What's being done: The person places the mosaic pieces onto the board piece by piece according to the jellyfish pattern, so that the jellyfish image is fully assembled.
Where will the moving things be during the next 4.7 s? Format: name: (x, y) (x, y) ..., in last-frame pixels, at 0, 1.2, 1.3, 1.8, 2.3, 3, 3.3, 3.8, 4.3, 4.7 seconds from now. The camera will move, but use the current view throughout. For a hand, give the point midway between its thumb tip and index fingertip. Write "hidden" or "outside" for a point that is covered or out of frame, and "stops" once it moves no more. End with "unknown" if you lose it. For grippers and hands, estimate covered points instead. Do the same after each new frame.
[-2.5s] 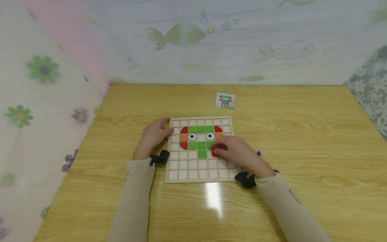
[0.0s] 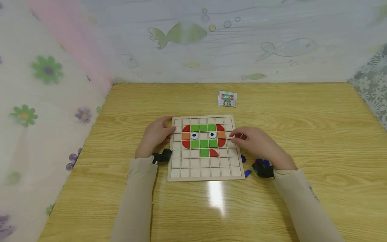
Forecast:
red quarter-circle mosaic piece: hidden (259, 166) (258, 165) (256, 160) (257, 161) (256, 156) (256, 155) (254, 150) (238, 146) (228, 143)
wooden grid board: (204, 147) (210, 139) stops
left hand: (173, 122) (176, 116) (176, 116) (176, 115) (175, 117) (176, 119) (178, 117) stops
right hand: (229, 140) (251, 166) (251, 166) (251, 161) (252, 162) (251, 158) (251, 156) (247, 151) (236, 145) (226, 142)

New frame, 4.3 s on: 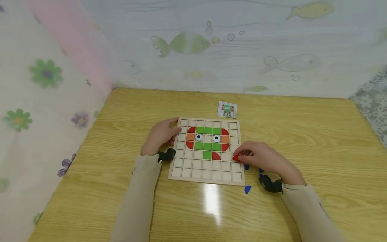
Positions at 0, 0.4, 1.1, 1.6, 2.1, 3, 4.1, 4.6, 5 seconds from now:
red quarter-circle mosaic piece: (236, 158) (227, 154) (210, 152) (201, 151) (198, 155) stops
right hand: (234, 157) (224, 153) (208, 149) (200, 149) (197, 153) (205, 150) (254, 164) (267, 179) (267, 184)

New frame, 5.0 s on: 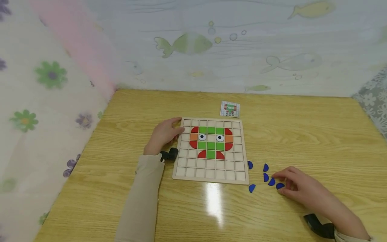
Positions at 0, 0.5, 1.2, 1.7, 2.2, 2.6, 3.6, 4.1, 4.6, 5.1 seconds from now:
blue half-circle mosaic piece: (280, 186) (273, 180) (267, 177) (262, 171) (247, 162) (229, 159) (202, 162) stops
right hand: (272, 183) (266, 179) (262, 178) (259, 172) (242, 163) (226, 160) (200, 159) (196, 160) (196, 161) (198, 157)

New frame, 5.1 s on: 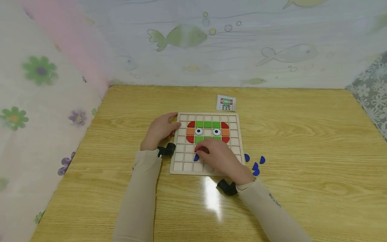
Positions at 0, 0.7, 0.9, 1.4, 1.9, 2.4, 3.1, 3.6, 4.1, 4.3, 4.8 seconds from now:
blue half-circle mosaic piece: (247, 158) (247, 158) (247, 158) (247, 158) (247, 158) (247, 157) (246, 150) (249, 148) (250, 146) stops
right hand: (195, 152) (214, 149) (221, 148) (238, 148) (243, 153) (244, 158) (244, 151) (247, 149) stops

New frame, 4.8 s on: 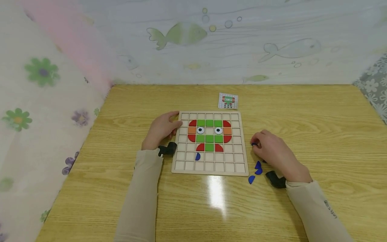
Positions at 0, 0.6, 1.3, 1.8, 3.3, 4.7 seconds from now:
blue half-circle mosaic piece: (254, 144) (249, 146) (223, 147) (207, 157) (197, 166) (197, 166)
right hand: (251, 145) (246, 145) (221, 145) (204, 154) (200, 155) (251, 150)

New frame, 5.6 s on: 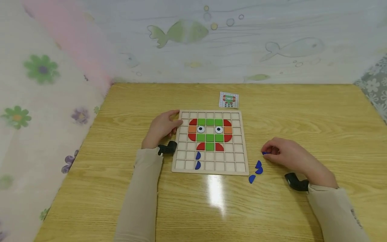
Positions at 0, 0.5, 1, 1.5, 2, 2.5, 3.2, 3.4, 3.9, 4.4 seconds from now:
blue half-circle mosaic piece: (265, 153) (265, 150) (253, 145) (231, 149) (218, 152) (210, 157) stops
right hand: (261, 154) (261, 150) (249, 145) (226, 146) (214, 149) (206, 153) (206, 153) (206, 152) (215, 146) (229, 146)

